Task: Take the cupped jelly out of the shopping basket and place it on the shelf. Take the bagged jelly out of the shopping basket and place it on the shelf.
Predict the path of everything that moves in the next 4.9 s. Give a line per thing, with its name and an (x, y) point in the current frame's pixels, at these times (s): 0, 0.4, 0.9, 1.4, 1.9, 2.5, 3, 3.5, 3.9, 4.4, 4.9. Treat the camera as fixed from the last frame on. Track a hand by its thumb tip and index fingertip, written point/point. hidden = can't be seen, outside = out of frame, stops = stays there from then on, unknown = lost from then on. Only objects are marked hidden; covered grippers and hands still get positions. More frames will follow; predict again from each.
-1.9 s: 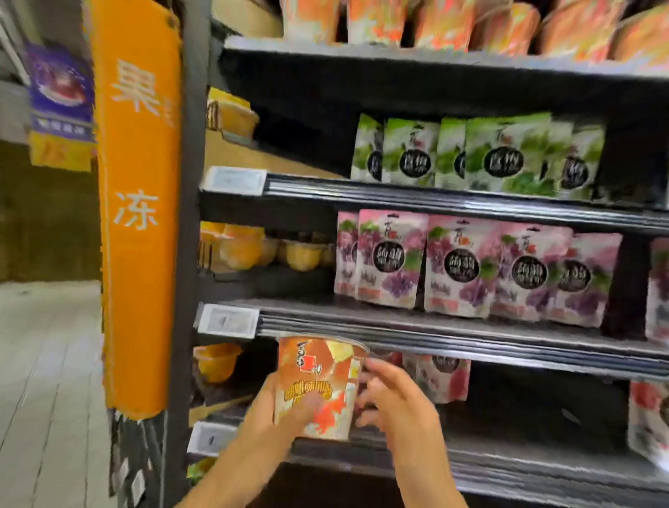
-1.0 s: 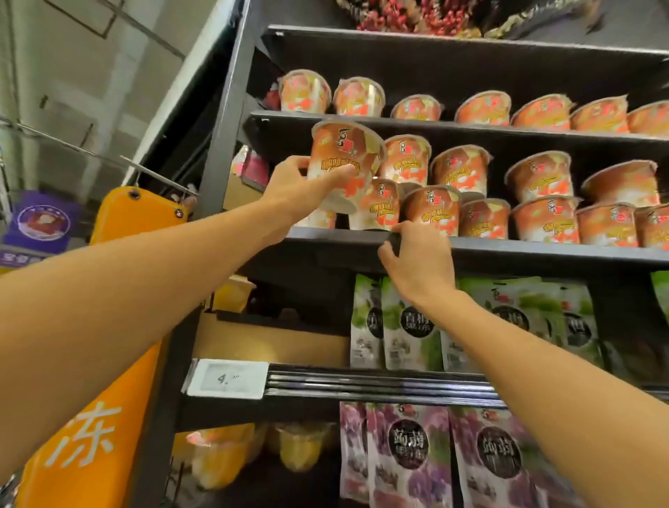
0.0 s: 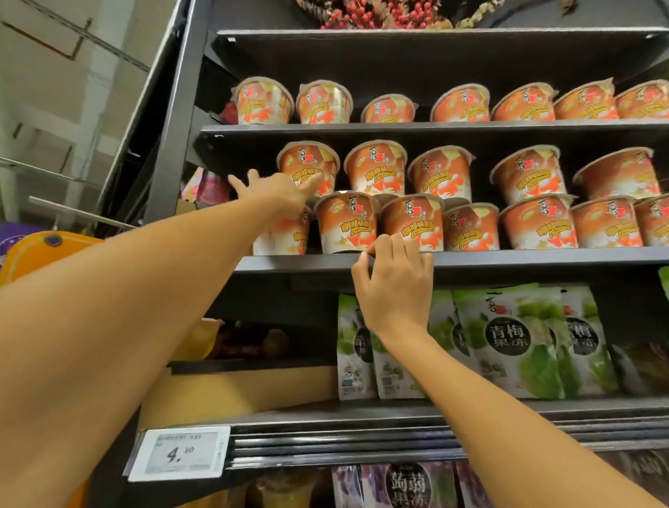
left hand: (319, 179)/(279, 204) (303, 197)/(271, 172) (326, 315)/(320, 304) outside unknown
right hand: (368, 251)/(376, 254) (367, 251)/(378, 252) (371, 274)/(370, 258) outside unknown

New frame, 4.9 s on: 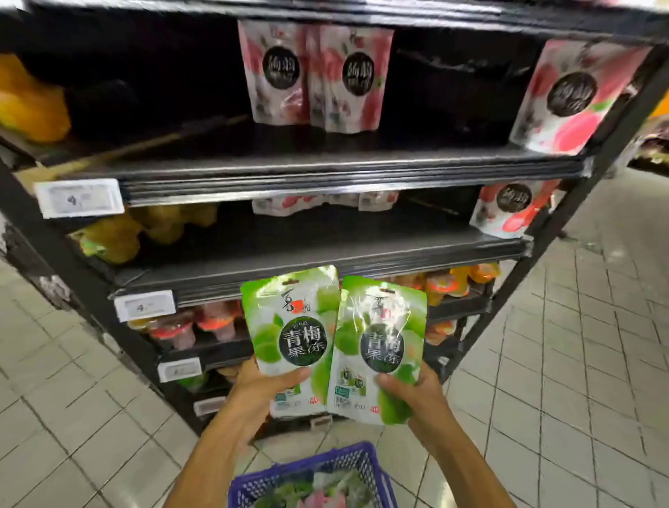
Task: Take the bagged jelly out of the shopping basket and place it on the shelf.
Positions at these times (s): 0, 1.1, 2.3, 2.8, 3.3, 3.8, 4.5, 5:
green plum jelly pouch: (378, 349) outside outside outside outside stops
green plum jelly pouch: (296, 340) outside outside outside outside outside outside outside
left hand: (313, 380)/(299, 351) outside outside outside outside outside outside outside
right hand: (373, 386)/(380, 359) outside outside outside outside outside outside outside

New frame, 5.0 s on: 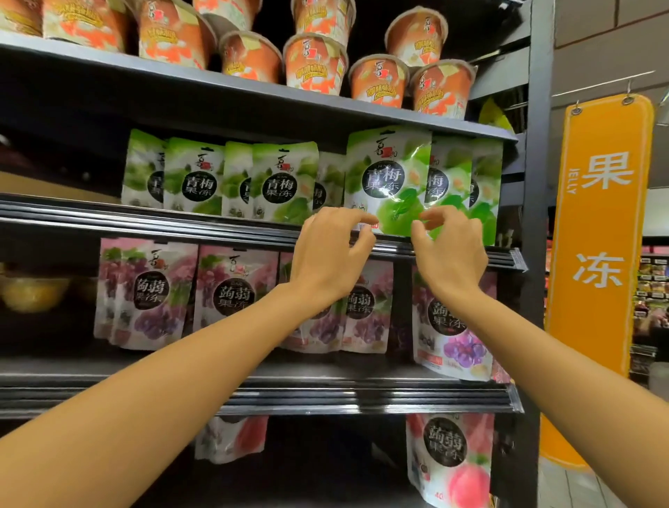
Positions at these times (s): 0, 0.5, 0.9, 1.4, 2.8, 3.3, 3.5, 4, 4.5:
left hand: (368, 223)/(378, 218) (182, 486)/(194, 498) outside unknown
right hand: (418, 218)/(422, 212) (282, 469)/(265, 461) outside unknown

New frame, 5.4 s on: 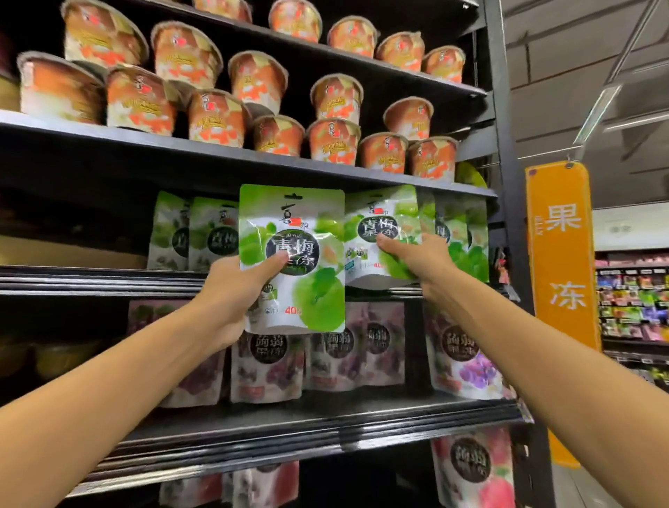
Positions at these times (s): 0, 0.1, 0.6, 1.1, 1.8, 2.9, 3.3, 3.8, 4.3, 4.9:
green plum jelly pouch: (380, 237) (378, 235) (364, 227) (364, 229) (375, 229) stops
green plum jelly pouch: (293, 259) (290, 261) (283, 265) (284, 264) (302, 238) (328, 224) stops
left hand: (288, 255)/(288, 258) (288, 255)/(288, 259) (283, 259)/(283, 264) (286, 261)/(284, 266) (300, 222)/(278, 244) (329, 269)/(329, 264) (287, 299)/(303, 285) outside unknown
right hand: (372, 237)/(395, 235) (369, 233)/(387, 235) (362, 240)/(398, 231) (372, 251)/(396, 237) (323, 253)/(328, 257) (351, 251)/(365, 241) (363, 289)/(356, 281) outside unknown

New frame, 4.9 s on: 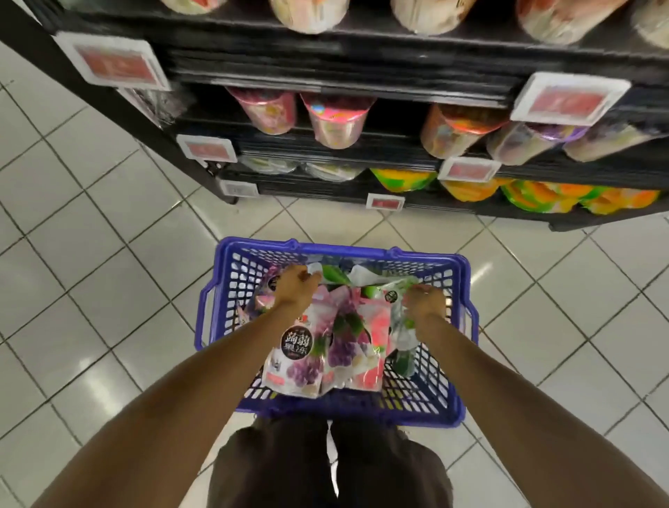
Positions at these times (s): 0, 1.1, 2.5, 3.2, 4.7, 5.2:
green plum jelly pouch: (398, 303) (383, 311) hidden hidden hidden hidden
green plum jelly pouch: (331, 277) (322, 325) hidden hidden hidden hidden
left hand: (320, 274)/(314, 285) (315, 284)/(326, 301) unknown
right hand: (407, 295)/(406, 291) (384, 331)/(386, 323) unknown

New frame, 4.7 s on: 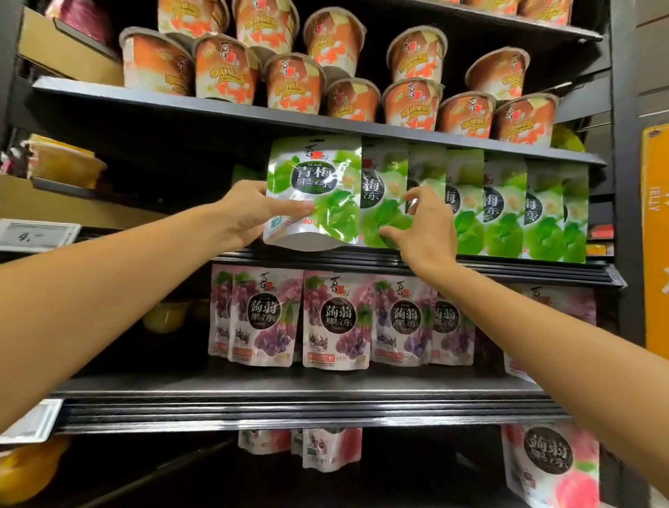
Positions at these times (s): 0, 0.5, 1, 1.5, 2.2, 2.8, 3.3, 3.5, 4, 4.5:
green plum jelly pouch: (313, 192) (322, 188) (314, 188) (312, 215) stops
left hand: (313, 211)/(304, 202) (310, 190)/(274, 176) (310, 228)/(311, 201) (292, 242)/(303, 231) outside unknown
right hand: (381, 222)/(405, 198) (339, 188)/(355, 168) (327, 211)/(354, 191) (335, 246)/(340, 243) outside unknown

